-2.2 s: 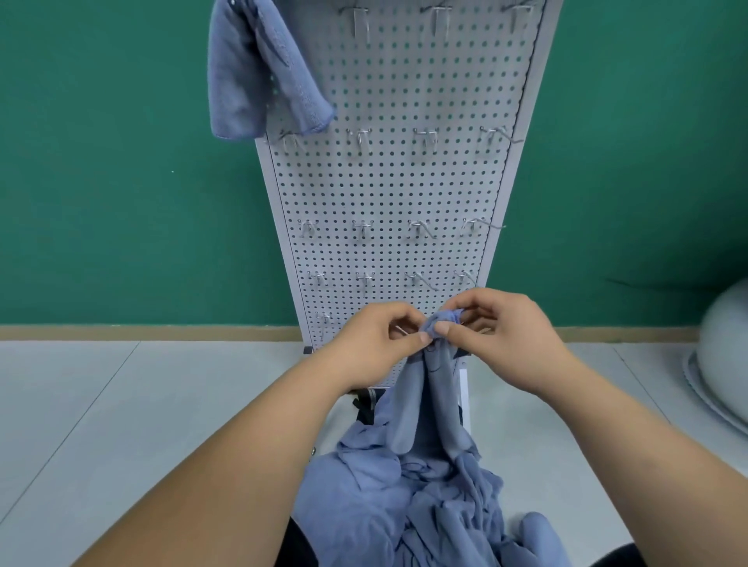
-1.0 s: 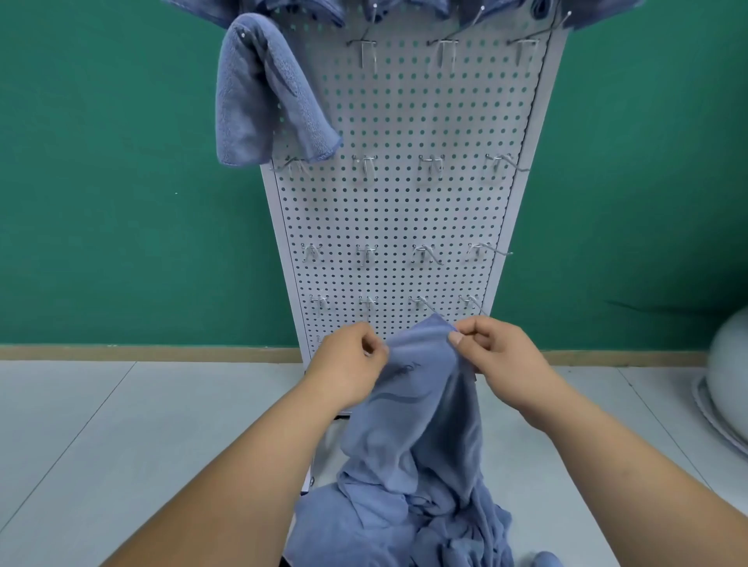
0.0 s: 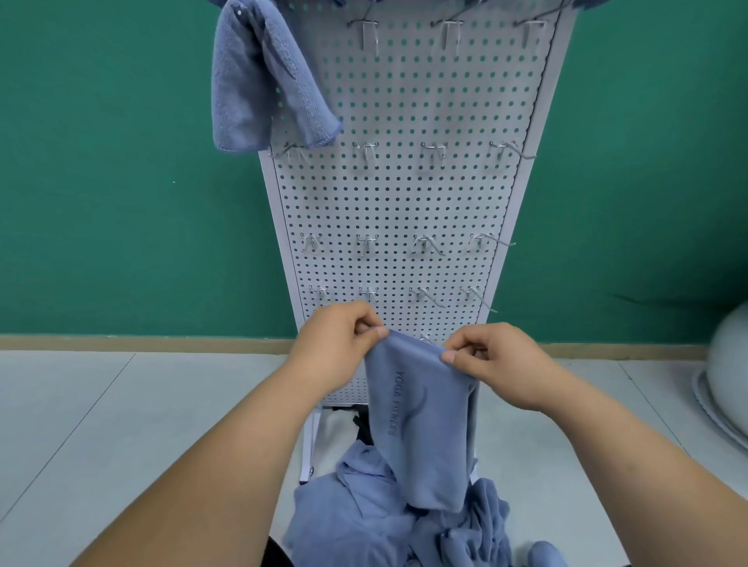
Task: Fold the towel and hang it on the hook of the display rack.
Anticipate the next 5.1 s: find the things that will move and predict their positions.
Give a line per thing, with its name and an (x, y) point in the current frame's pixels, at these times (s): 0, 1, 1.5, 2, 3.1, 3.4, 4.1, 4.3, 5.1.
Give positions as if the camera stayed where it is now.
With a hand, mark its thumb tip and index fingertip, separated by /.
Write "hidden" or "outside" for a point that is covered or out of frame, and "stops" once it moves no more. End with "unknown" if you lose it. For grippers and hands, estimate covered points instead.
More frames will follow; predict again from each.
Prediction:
blue towel: (422, 419) (416, 426) (441, 417) (406, 383) (428, 418) (426, 424) (409, 365) (404, 358) (430, 374)
left hand: (382, 328)/(378, 334) (398, 338)/(397, 343) (412, 351)/(409, 357) (353, 326)/(355, 329) (428, 351)/(433, 333) (422, 348)/(425, 334) (328, 296)/(329, 297) (321, 293)/(321, 295) (327, 305)/(327, 305)
right hand: (445, 356)/(450, 363) (449, 360)/(453, 363) (434, 361)/(439, 364) (482, 337)/(480, 336) (437, 352)/(435, 340) (437, 360)/(445, 360) (497, 337)/(508, 341) (494, 340)/(503, 341) (521, 310)/(525, 312)

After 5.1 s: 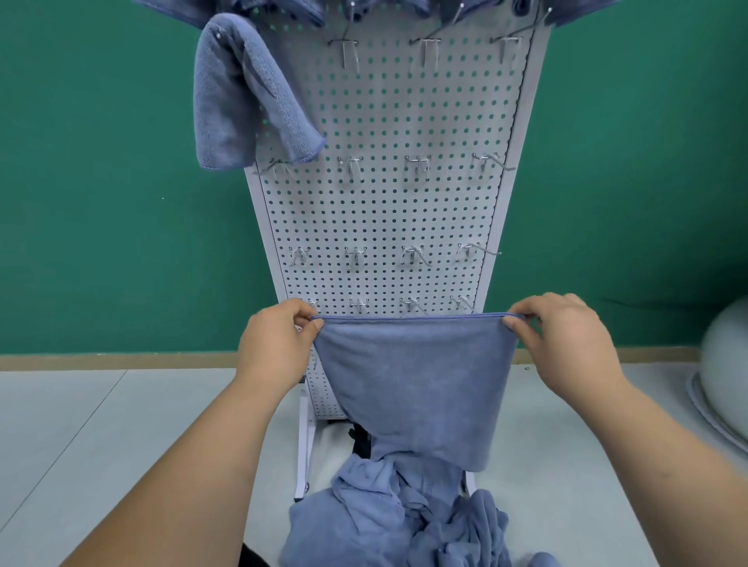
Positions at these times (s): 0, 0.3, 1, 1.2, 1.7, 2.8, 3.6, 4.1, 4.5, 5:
blue towel: (421, 386) (420, 347) (426, 401) (424, 392) (426, 419) (418, 419) (406, 431) (405, 381) (396, 350) (415, 348)
left hand: (316, 319)/(316, 319) (318, 296)/(322, 302) (394, 337)/(391, 340) (417, 347)/(416, 346) (414, 346)/(429, 344) (378, 355)/(379, 343) (420, 355)/(422, 349) (367, 308)/(377, 301) (309, 293)/(313, 298) (310, 292)/(315, 301)
right hand: (509, 319)/(513, 321) (535, 291)/(524, 302) (461, 332)/(459, 331) (438, 344)/(435, 338) (423, 359)/(428, 341) (464, 369)/(468, 367) (421, 390)/(426, 366) (456, 417)/(463, 405) (484, 360)/(486, 358) (498, 309)/(503, 305)

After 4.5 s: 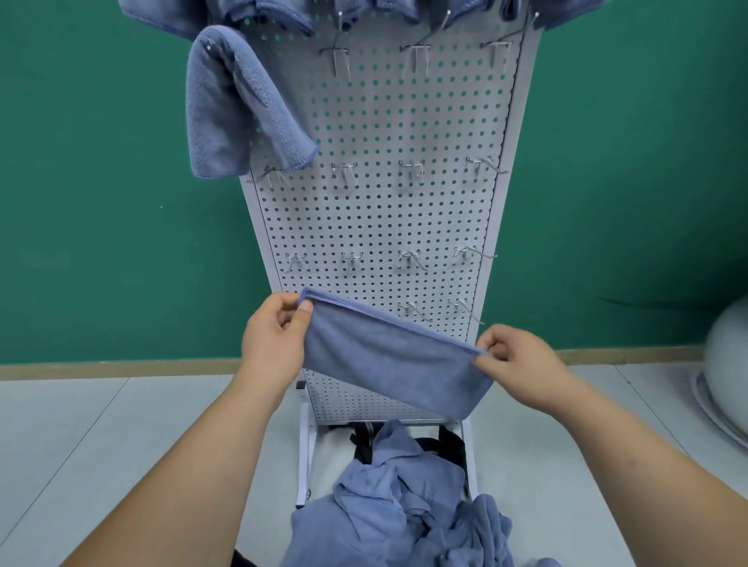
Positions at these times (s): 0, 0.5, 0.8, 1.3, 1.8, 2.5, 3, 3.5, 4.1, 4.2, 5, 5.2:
blue towel: (393, 355) (413, 353) (414, 373) (419, 363) (419, 340) (418, 370) (418, 361) (410, 341) (378, 173) (374, 115) (345, 74) (345, 70)
left hand: (305, 299)/(309, 305) (306, 298)/(311, 307) (320, 339)/(310, 317) (341, 361)/(348, 339) (334, 320)/(331, 333) (370, 343)/(352, 357) (399, 341)/(392, 347) (402, 358)/(398, 311) (332, 192)/(338, 112) (319, 129)/(324, 28) (275, 38)/outside (276, 35)/(304, 28)
right hand: (481, 364)/(484, 362) (495, 313)/(500, 309) (493, 340)/(501, 308) (495, 369)/(480, 341) (494, 327)/(493, 331) (461, 347)/(475, 351) (451, 335)/(439, 337) (419, 346)/(418, 315) (397, 164)/(386, 132) (398, 97)/(387, 58) (373, 14)/(368, 32) (374, 13)/(374, 38)

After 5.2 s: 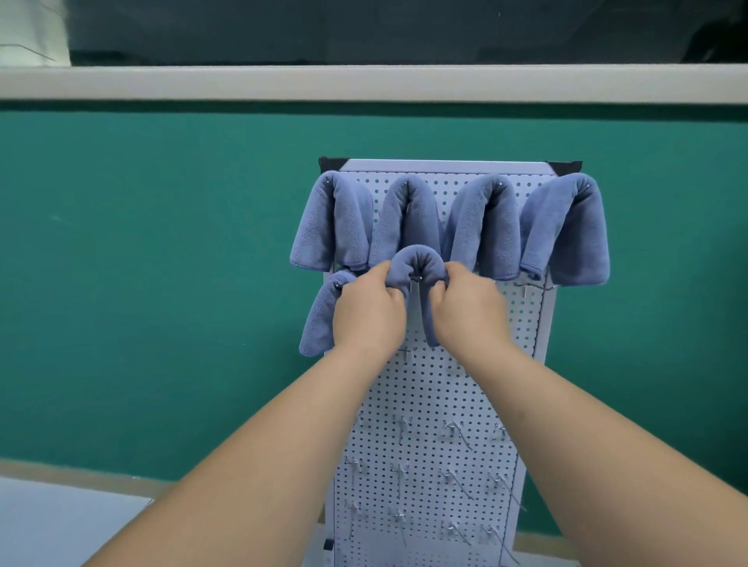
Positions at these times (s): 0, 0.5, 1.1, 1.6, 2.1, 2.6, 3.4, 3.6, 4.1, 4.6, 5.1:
blue towel: (416, 289) (409, 314) (416, 328) stops
left hand: (383, 290)/(400, 283) (396, 363)/(395, 357) outside outside outside (435, 516)/(439, 506) outside outside outside outside/(414, 565) outside
right hand: (445, 280)/(443, 288) (428, 360)/(431, 333) outside outside outside outside (501, 563)/(501, 564) (536, 537)/(536, 539) outside/(463, 564) (519, 560)/(523, 566) outside

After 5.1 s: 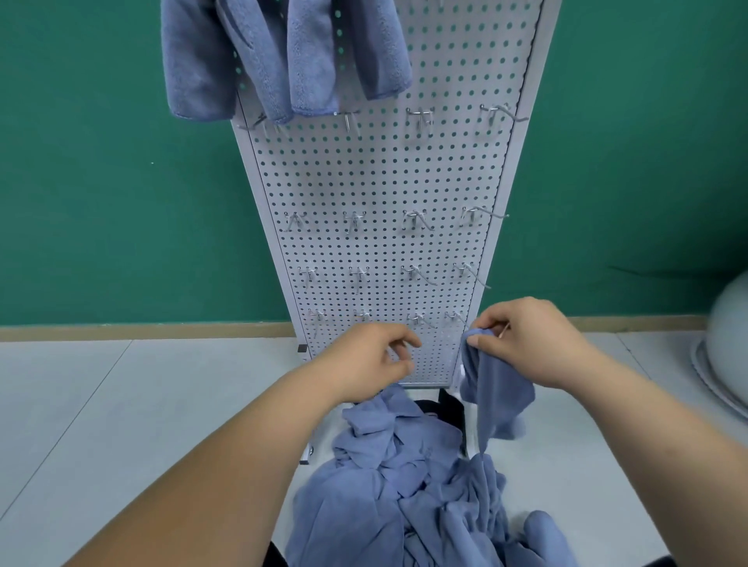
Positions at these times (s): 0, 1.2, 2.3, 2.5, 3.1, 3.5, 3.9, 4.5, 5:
blue towel: (496, 386) (449, 384) (421, 385) (414, 402) (444, 417) (422, 397) (412, 378) (407, 340) (415, 351)
left hand: (407, 364)/(420, 349) (371, 323)/(361, 331) (412, 350)/(414, 319) (418, 343)/(416, 310) (434, 340)/(430, 322) (430, 339)/(431, 333) (358, 284)/(359, 286) (327, 287)/(327, 290) (316, 285)/(319, 279)
right hand: (470, 339)/(475, 340) (524, 321)/(521, 314) (472, 342)/(438, 337) (447, 348)/(442, 345) (438, 339)/(435, 325) (438, 347)/(445, 347) (467, 351)/(472, 342) (516, 303)/(526, 307) (526, 289)/(525, 276)

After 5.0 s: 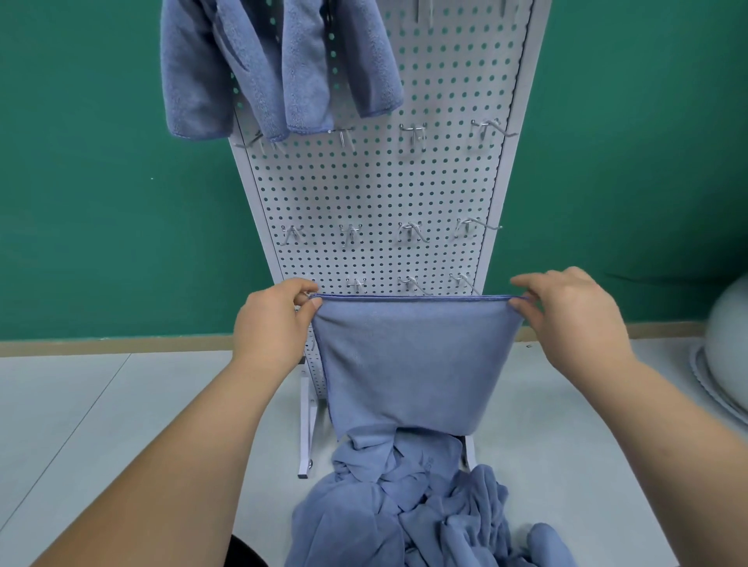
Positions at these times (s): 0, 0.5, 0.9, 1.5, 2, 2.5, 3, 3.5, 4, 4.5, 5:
blue towel: (411, 362) (426, 311) (424, 393) (423, 396) (418, 383) (415, 390) (418, 385) (432, 415) (401, 391) (396, 364) (418, 315)
left hand: (313, 297)/(315, 291) (308, 265)/(317, 273) (355, 311)/(354, 315) (413, 330)/(417, 330) (405, 333)/(426, 328) (370, 316)/(373, 314) (368, 340)/(372, 323) (414, 366)/(418, 349) (412, 327)/(417, 321) (325, 288)/(331, 288) (311, 274)/(317, 288)
right hand: (520, 299)/(520, 286) (548, 250)/(537, 266) (489, 303)/(484, 311) (434, 328)/(433, 330) (423, 338)/(437, 333) (461, 335)/(464, 338) (459, 346)/(464, 345) (421, 360)/(421, 355) (423, 385)/(424, 365) (467, 399)/(483, 383) (512, 295)/(506, 300)

